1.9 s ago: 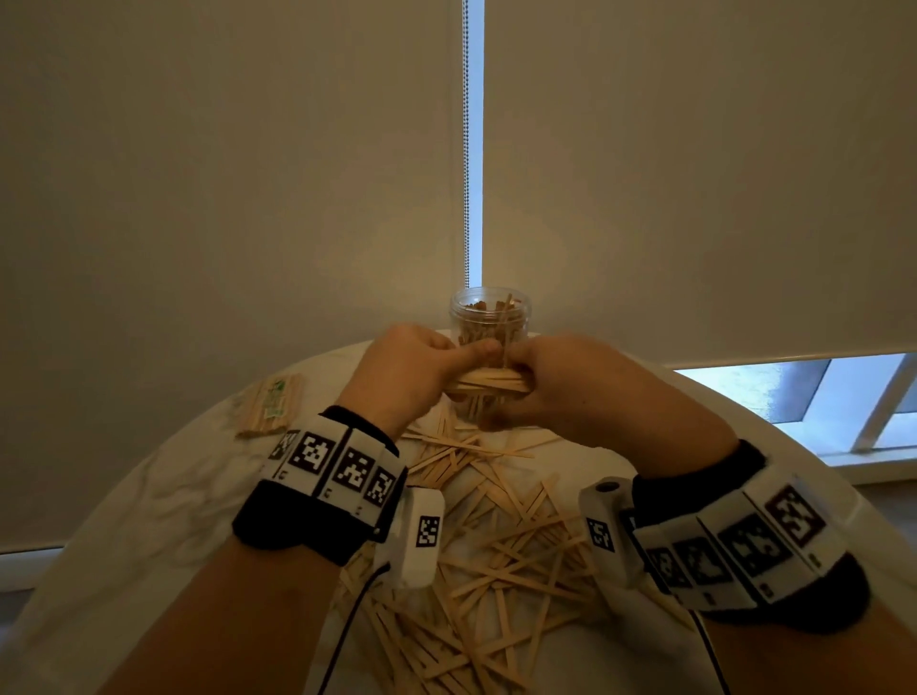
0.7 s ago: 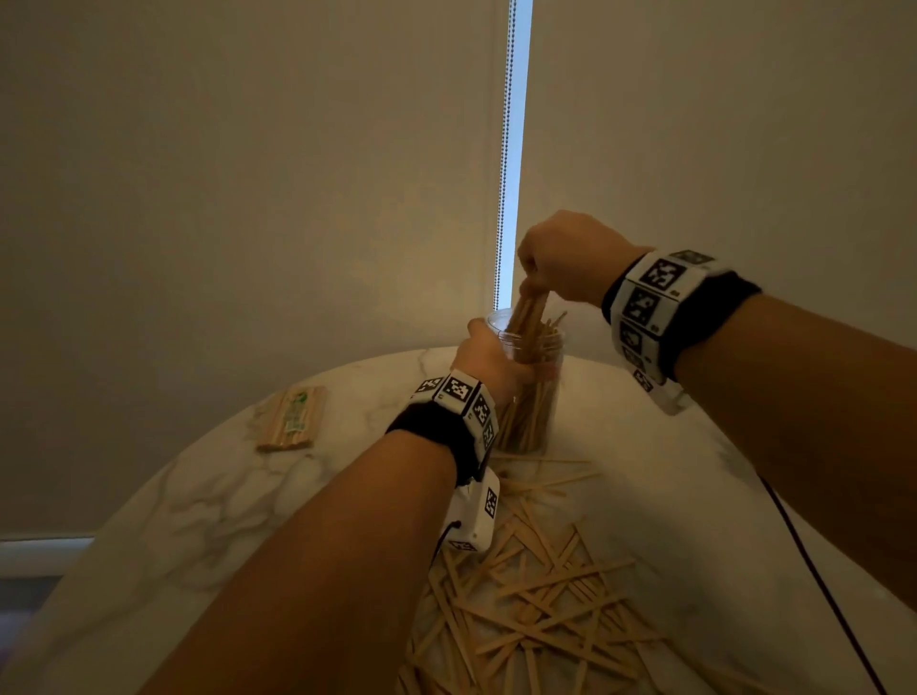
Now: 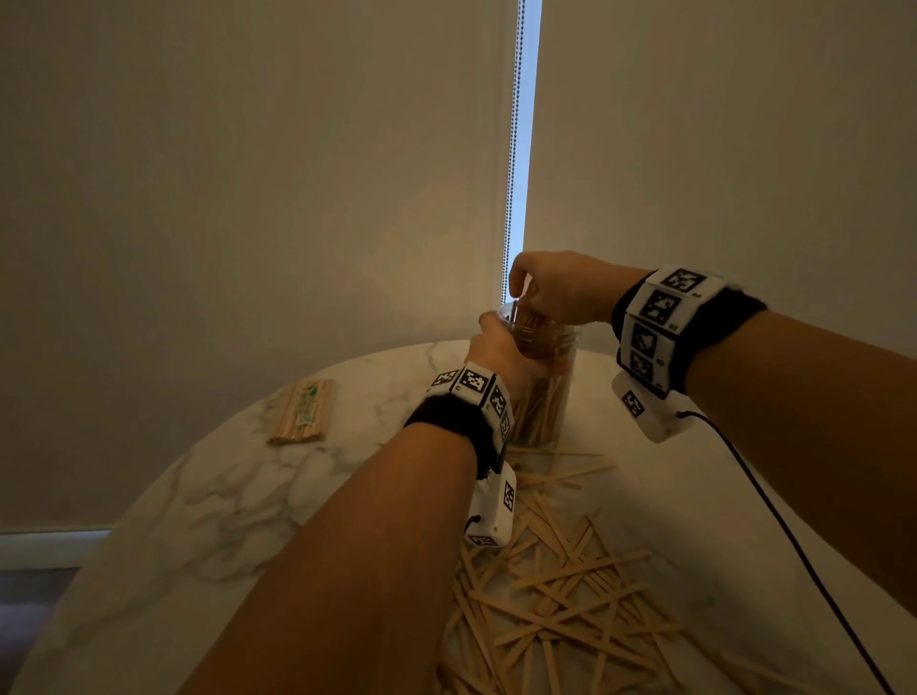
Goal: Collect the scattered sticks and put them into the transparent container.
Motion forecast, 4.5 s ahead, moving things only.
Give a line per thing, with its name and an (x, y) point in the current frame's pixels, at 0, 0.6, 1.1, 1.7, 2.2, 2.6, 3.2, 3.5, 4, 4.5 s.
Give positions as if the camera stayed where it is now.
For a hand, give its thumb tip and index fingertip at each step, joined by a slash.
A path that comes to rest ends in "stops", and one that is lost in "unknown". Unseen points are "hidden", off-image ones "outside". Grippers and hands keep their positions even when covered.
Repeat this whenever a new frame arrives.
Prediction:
bundle of wooden sticks: hidden hidden hidden hidden hidden hidden hidden hidden (465, 558) (482, 468)
few wooden sticks: hidden hidden hidden hidden hidden hidden hidden hidden (623, 587) (625, 502)
left hand: (562, 361)/(504, 324) (564, 365)/(500, 322) (565, 364)/(501, 322) (564, 365)/(486, 319) (486, 470)/(502, 453) (459, 527)/(455, 504) (497, 631)/(442, 561) (486, 607)/(446, 574) (436, 578)/(436, 542) (506, 473)/(483, 500)
right hand: (526, 298)/(514, 299) (503, 312)/(523, 323) (534, 316)/(524, 319) (542, 270)/(546, 296) (588, 473)/(571, 479) (593, 559)/(616, 567) outside/(621, 625) (615, 674)/(633, 612) (678, 628)/(673, 633) (612, 513)/(610, 545)

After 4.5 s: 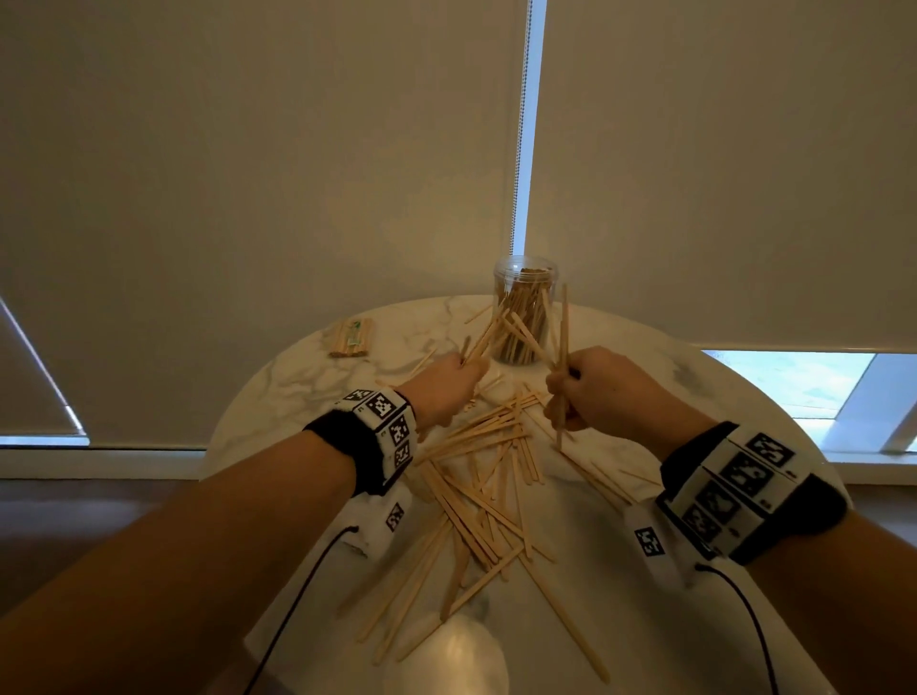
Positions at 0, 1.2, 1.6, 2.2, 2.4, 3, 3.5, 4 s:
bundle of wooden sticks: (476, 353) (452, 433) hidden hidden hidden (426, 395) (472, 332) (473, 301)
single wooden stick: hidden hidden hidden hidden hidden (555, 400) (497, 282) hidden
left hand: (489, 353)/(476, 376) (475, 478)/(434, 468) (439, 504)/(419, 478) (423, 491)/(399, 489) (423, 492)/(407, 474) (456, 368)/(460, 377) (480, 298)/(493, 310) (465, 249)/(477, 262)
right hand: (550, 373)/(549, 392) (504, 458)/(542, 476) (522, 543)/(534, 533) (567, 509)/(580, 514) (566, 501)/(591, 519) (551, 379)/(552, 389) (497, 295)/(498, 310) (489, 330)/(497, 340)

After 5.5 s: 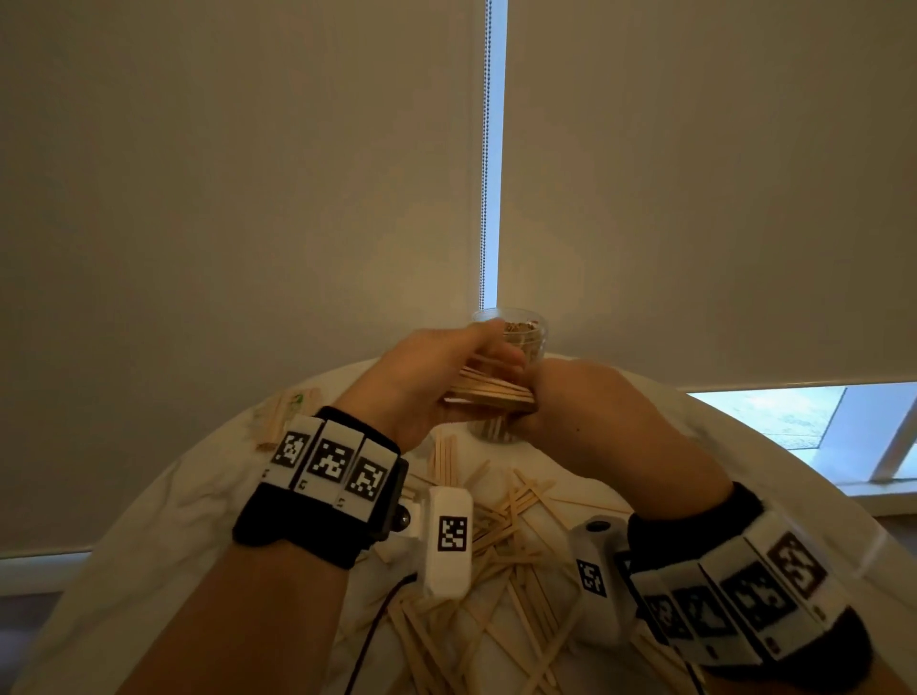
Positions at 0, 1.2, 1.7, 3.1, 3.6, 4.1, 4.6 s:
bundle of wooden sticks: (487, 390) (508, 393) (517, 390) (521, 294) (511, 318) (505, 347) hidden
left hand: (507, 327)/(523, 362) (512, 321)/(509, 375) (525, 342)/(495, 402) (547, 358)/(452, 306) (527, 371)/(472, 315) (529, 372)/(471, 315) (443, 377)/(439, 358)
right hand: (500, 412)/(510, 402) (515, 399)/(531, 399) (510, 412)/(519, 392) (524, 263)/(556, 268) (498, 292)/(513, 290) (501, 317)/(500, 320) (503, 312)/(498, 317)

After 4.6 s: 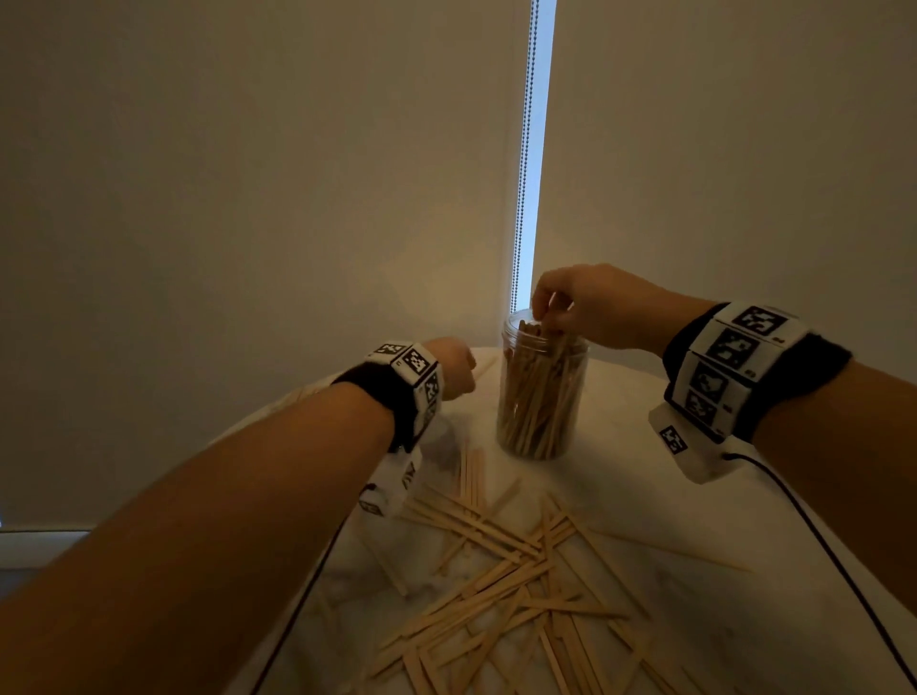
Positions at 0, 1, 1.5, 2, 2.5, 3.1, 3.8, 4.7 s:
bundle of wooden sticks: hidden hidden (520, 590) (523, 587) (552, 572) (535, 601) (573, 486) (471, 473)
left hand: (472, 382)/(468, 360) (468, 438)/(460, 438) (493, 575)/(455, 566) (498, 619)/(465, 590) (556, 594)/(523, 582) (543, 567)/(515, 582) (606, 499)/(606, 478) (481, 379)/(481, 410)
right hand: (544, 315)/(538, 320) (639, 388)/(640, 399) (579, 596)/(602, 619) (562, 675)/(585, 664) (580, 599)/(565, 606) (584, 658)/(571, 594) (597, 398)/(577, 357) outside/(551, 542)

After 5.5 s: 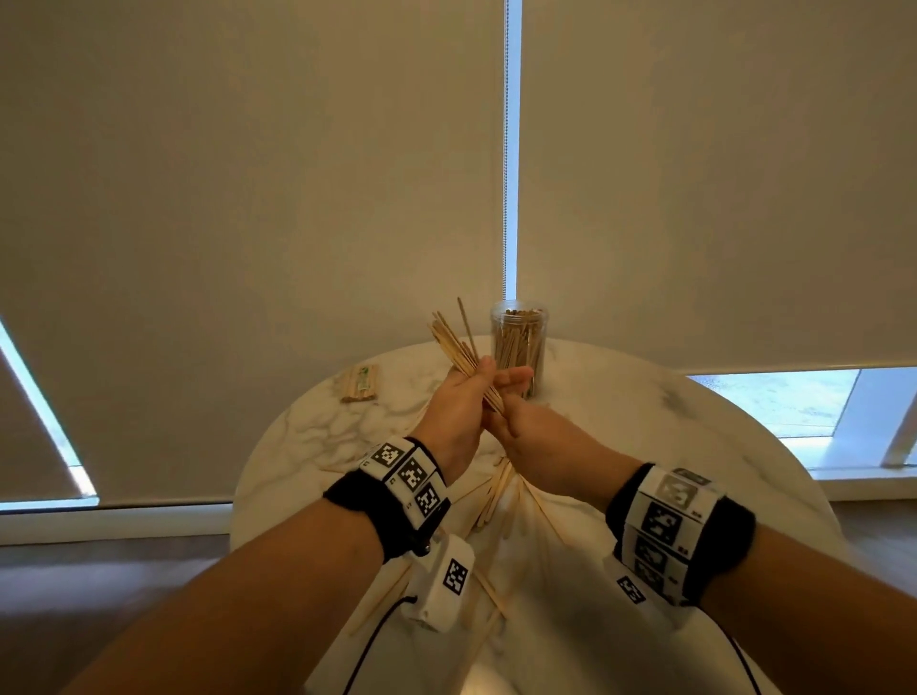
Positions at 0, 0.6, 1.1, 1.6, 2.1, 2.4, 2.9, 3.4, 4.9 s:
bundle of wooden sticks: (473, 370) (479, 397) (496, 434) (488, 431) (488, 385) (544, 271) (516, 318) hidden hidden
left hand: (484, 357)/(498, 364) (429, 304)/(438, 323) (510, 387)/(515, 427) (486, 398)/(475, 429) (465, 356)/(484, 391) (504, 339)/(476, 329) (535, 340)/(496, 310) (535, 342)/(498, 312) (525, 351)/(485, 316)
right hand: (482, 409)/(480, 407) (509, 433)/(525, 444) (510, 439)/(525, 438) (482, 445)/(506, 438) (500, 361)/(537, 397) (547, 252)/(578, 279) (513, 298)/(522, 303) (499, 309)/(502, 311) (500, 318)/(504, 330)

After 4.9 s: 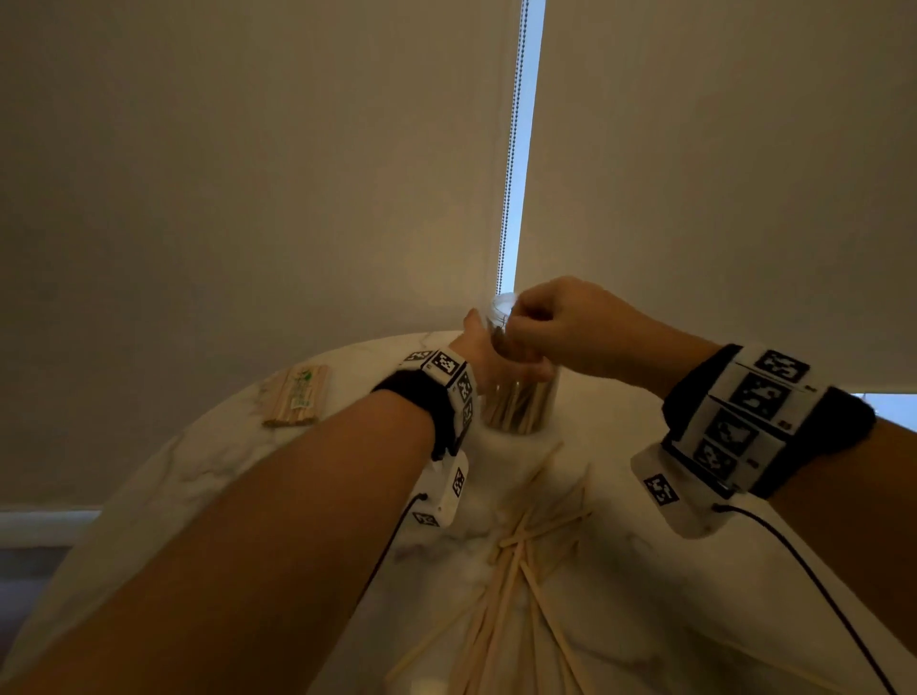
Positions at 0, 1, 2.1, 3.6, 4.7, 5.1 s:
bundle of wooden sticks: hidden hidden (459, 576) (443, 468) (420, 475) (516, 511)
few wooden sticks: hidden hidden (565, 690) (576, 526) hidden hidden
left hand: (540, 372)/(480, 313) (460, 657)/(380, 545) (455, 629)/(417, 603) (457, 469)/(455, 486) (441, 411)/(447, 461) (577, 458)/(550, 529)
right hand: (511, 325)/(517, 346) (572, 659)/(554, 580) (514, 682)/(567, 659) (584, 539)/(578, 557) (488, 596)/(486, 603) (530, 263)/(494, 248)

